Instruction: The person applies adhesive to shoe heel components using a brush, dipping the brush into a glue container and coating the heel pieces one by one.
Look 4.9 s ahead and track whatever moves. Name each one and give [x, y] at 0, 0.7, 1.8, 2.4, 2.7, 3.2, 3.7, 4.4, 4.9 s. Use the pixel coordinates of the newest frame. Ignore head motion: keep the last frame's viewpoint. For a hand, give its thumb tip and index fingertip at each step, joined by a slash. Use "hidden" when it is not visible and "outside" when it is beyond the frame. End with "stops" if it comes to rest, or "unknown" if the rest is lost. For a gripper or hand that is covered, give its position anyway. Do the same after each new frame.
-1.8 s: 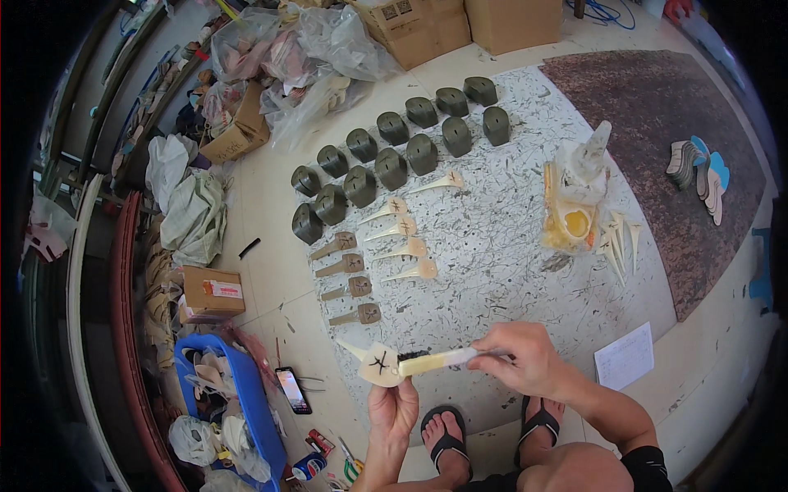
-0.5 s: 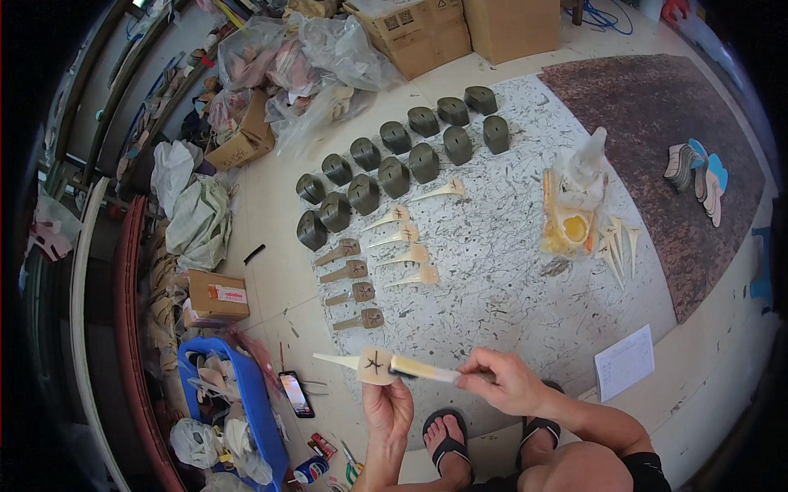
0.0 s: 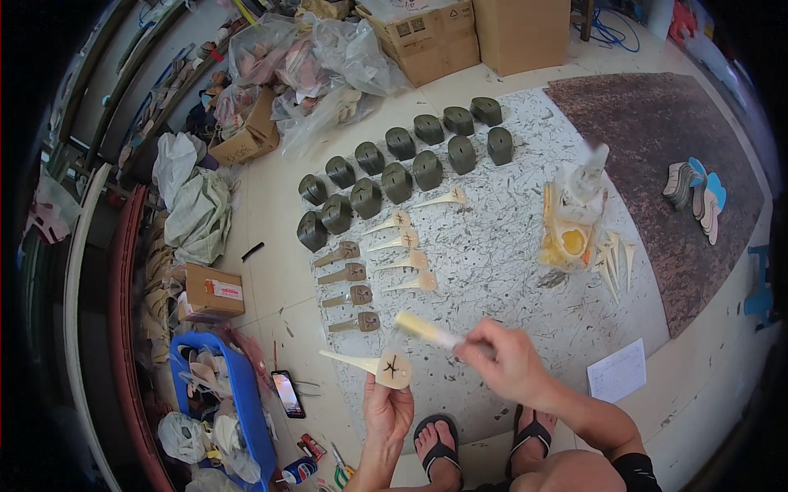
glue brush with black bristles: [437, 336] [457, 367] [461, 372] [460, 330] [469, 307] [463, 197] [539, 203] [624, 250] [593, 282]
cream stiletto heel: [378, 367] [385, 367] [410, 362] [426, 356] [440, 336] [464, 218] stops
cream stiletto heel: hidden hidden hidden hidden hidden hidden hidden [604, 270] [572, 308]
left hand: [384, 374]/[379, 354] [381, 372]/[389, 357] [409, 372]/[404, 357] [434, 365]/[429, 347] [449, 353]/[440, 330] [453, 358]/[442, 337] [455, 363]/[447, 345] [467, 380]/[467, 365] [474, 379]/[475, 362]
right hand: [460, 363]/[465, 355] [486, 380]/[492, 362] [498, 369]/[506, 356] [457, 376]/[453, 326] [466, 351]/[462, 320] [477, 226]/[478, 206] [525, 234]/[532, 217] [610, 264]/[611, 280] [581, 314]/[582, 315]

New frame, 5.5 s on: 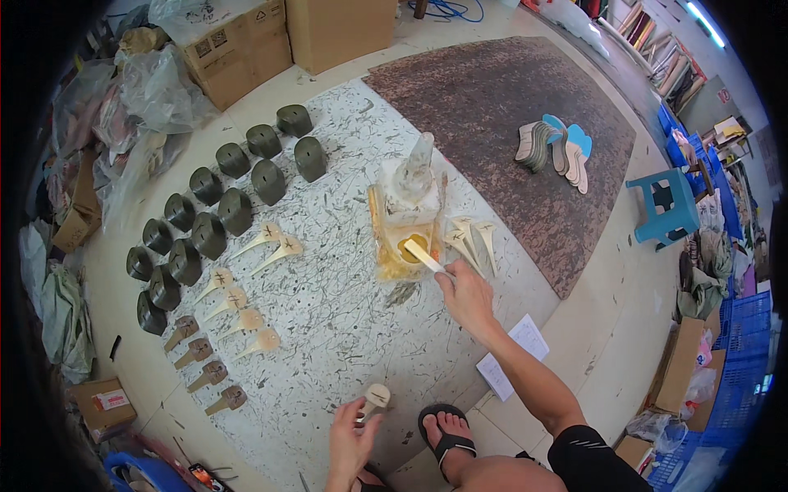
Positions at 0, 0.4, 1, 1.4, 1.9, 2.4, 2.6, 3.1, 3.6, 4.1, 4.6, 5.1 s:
glue brush with black bristles: [425, 257] [423, 265] [410, 291] [359, 380] [324, 456] [359, 470] [368, 470] [368, 434] [333, 453] [332, 415] [319, 441] [325, 453]
cream stiletto heel: [374, 401] [380, 399] [321, 433] [317, 428] [306, 445] [302, 452] [293, 453] [292, 452] [304, 450] [331, 449] [343, 458] [346, 462]
left hand: [376, 416]/[364, 403] [381, 403]/[367, 390] [310, 434]/[309, 431] [290, 430]/[304, 429] [279, 439]/[294, 449] [271, 442]/[288, 452] [260, 442]/[274, 452] [258, 440]/[271, 448] [275, 438]/[290, 448] [298, 440]/[310, 446] [307, 448]/[317, 452] [305, 454]/[316, 452]
right hand: [441, 273]/[452, 272] [439, 277]/[446, 277] [441, 281]/[428, 296] [388, 378]/[389, 379] [356, 442]/[347, 437] [382, 457]/[372, 447] [392, 455]/[381, 445] [394, 433]/[392, 421] [361, 451]/[359, 442] [354, 420]/[352, 407] [346, 430]/[337, 421] [347, 433]/[341, 418]

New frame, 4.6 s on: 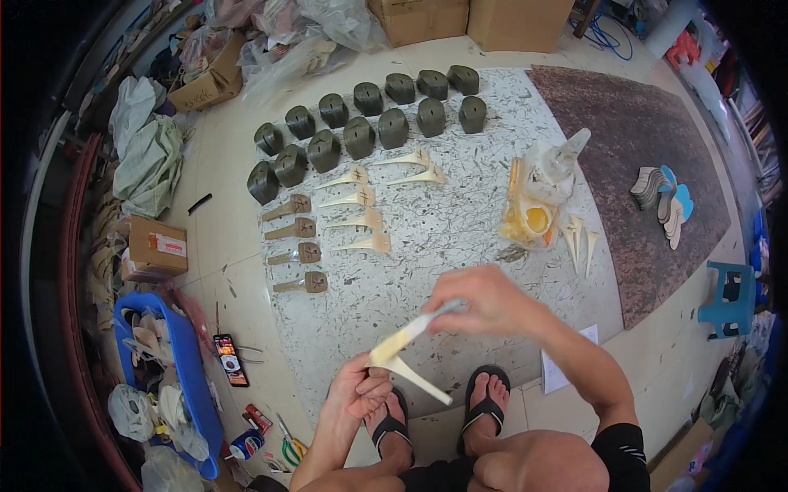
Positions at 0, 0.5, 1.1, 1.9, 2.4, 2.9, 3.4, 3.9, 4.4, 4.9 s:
glue brush with black bristles: [409, 333] [415, 342] [422, 283] [399, 341] [468, 263] [445, 286] [403, 366] [423, 294] [403, 306] [390, 304]
cream stiletto heel: [403, 370] [404, 375] [394, 367] [402, 316] [371, 318] [359, 317] [347, 303] [387, 293] [349, 320] [335, 321]
left hand: [373, 348]/[382, 354] [368, 352]/[382, 353] [367, 349]/[377, 355] [367, 335]/[378, 327] [342, 333]/[353, 323] [336, 329]/[350, 308] [336, 322]/[348, 300] [372, 326]/[395, 308] [351, 326]/[357, 306] [339, 330]/[341, 309]
right hand: [441, 331]/[437, 319] [448, 329]/[448, 314] [446, 303]/[451, 290] [445, 350]/[446, 337] [479, 284]/[485, 278] [461, 301]/[469, 287] [431, 375]/[426, 366] [408, 322]/[408, 313] [419, 335]/[419, 328] [418, 331]/[421, 330]

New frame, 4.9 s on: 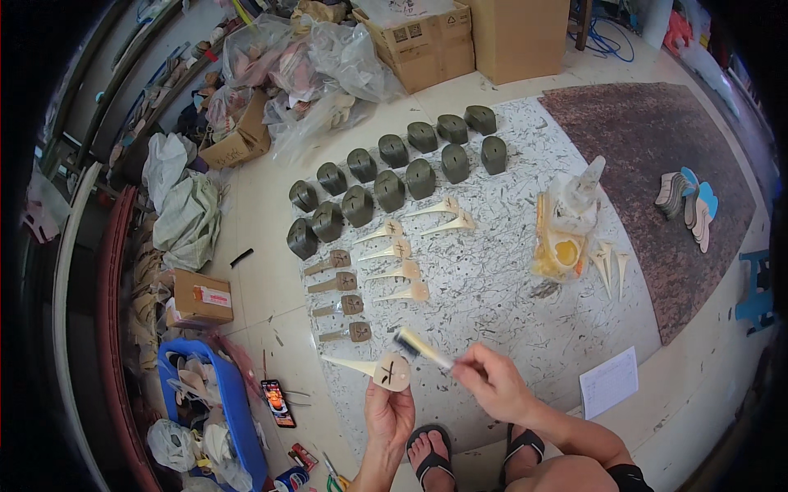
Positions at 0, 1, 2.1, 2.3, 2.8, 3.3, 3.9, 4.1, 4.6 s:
glue brush with black bristles: [428, 352] [416, 407] [421, 377] [427, 370] [421, 376] [436, 360] [448, 377] [460, 381] [416, 436]
cream stiletto heel: [378, 369] [385, 378] [373, 378] [371, 378] [369, 376] [375, 379] [397, 374] [395, 373] [386, 362]
left hand: [382, 376]/[383, 357] [384, 386]/[393, 371] [382, 386]/[381, 366] [376, 385]/[375, 365] [375, 384]/[376, 365] [382, 384]/[381, 367] [396, 381]/[390, 365] [396, 381]/[387, 365] [389, 371]/[390, 355]
right hand: [454, 375]/[458, 373] [451, 394]/[455, 381] [456, 382]/[458, 377] [457, 380]/[459, 375] [456, 382]/[457, 378] [462, 382]/[462, 373] [487, 378]/[492, 363] [492, 390]/[496, 375] [443, 438]/[445, 426]

